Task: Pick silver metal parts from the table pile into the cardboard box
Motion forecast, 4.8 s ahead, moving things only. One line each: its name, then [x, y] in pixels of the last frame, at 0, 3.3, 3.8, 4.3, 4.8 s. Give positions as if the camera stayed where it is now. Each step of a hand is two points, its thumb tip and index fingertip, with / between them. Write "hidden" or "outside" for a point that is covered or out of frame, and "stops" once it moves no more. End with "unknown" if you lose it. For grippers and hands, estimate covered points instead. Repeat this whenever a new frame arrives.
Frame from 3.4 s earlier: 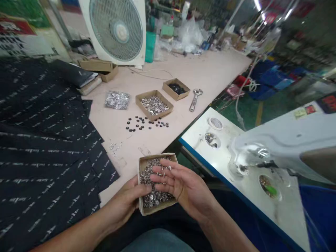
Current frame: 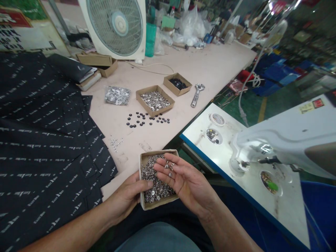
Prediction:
cardboard box of silver metal parts: [160, 178] hidden hidden [160, 175] [164, 186]
handful of silver metal parts: [170, 168] hidden hidden hidden [169, 178]

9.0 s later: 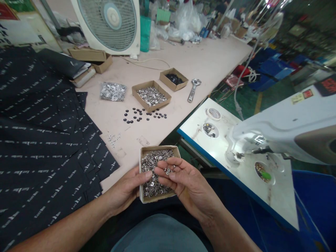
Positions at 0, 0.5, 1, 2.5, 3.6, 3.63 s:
right hand: [168, 172]/[168, 162] [169, 169]/[167, 163] [171, 165]/[166, 160] [169, 167]/[169, 165] [168, 165]/[166, 161] [168, 165]/[166, 161]

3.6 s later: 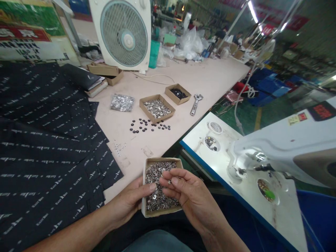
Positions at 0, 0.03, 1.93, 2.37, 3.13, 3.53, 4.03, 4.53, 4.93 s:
cardboard box of silver metal parts: [163, 186] [163, 187] [153, 162] [150, 162] [151, 166] [152, 167] [154, 172] stops
left hand: [157, 185]/[165, 174] [158, 185]/[165, 174] [140, 162]/[152, 155] [138, 160]/[145, 154] [143, 166]/[151, 157] [142, 165]/[152, 158] [143, 172]/[154, 165] [145, 172]/[155, 166] [146, 172]/[156, 165]
right hand: [172, 178]/[170, 174] [172, 178]/[170, 173] [165, 87]/[160, 95] [175, 108]/[171, 111] [158, 163]/[156, 153] [155, 155]/[143, 158] [151, 180]/[149, 169] [150, 180]/[145, 173] [152, 178]/[149, 178]

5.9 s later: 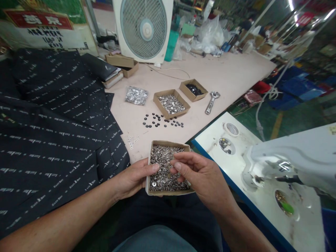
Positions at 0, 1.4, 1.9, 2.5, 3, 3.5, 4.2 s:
right hand: [174, 162]/[171, 157] [185, 156]/[179, 155] [162, 182]/[157, 184] [165, 175]/[167, 179] [160, 184]/[155, 187] [156, 185]/[154, 187] [163, 178]/[166, 183]

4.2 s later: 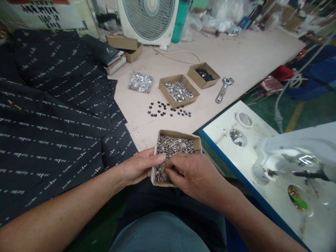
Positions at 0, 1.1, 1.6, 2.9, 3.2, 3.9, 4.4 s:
pinch of silver metal parts: hidden hidden [201, 154] [187, 157] hidden hidden hidden
right hand: [170, 168]/[173, 173] [174, 168]/[176, 173] [201, 150]/[199, 154] [194, 155]/[190, 154] [163, 176]/[158, 179] [166, 170]/[167, 173] [163, 175]/[164, 182]

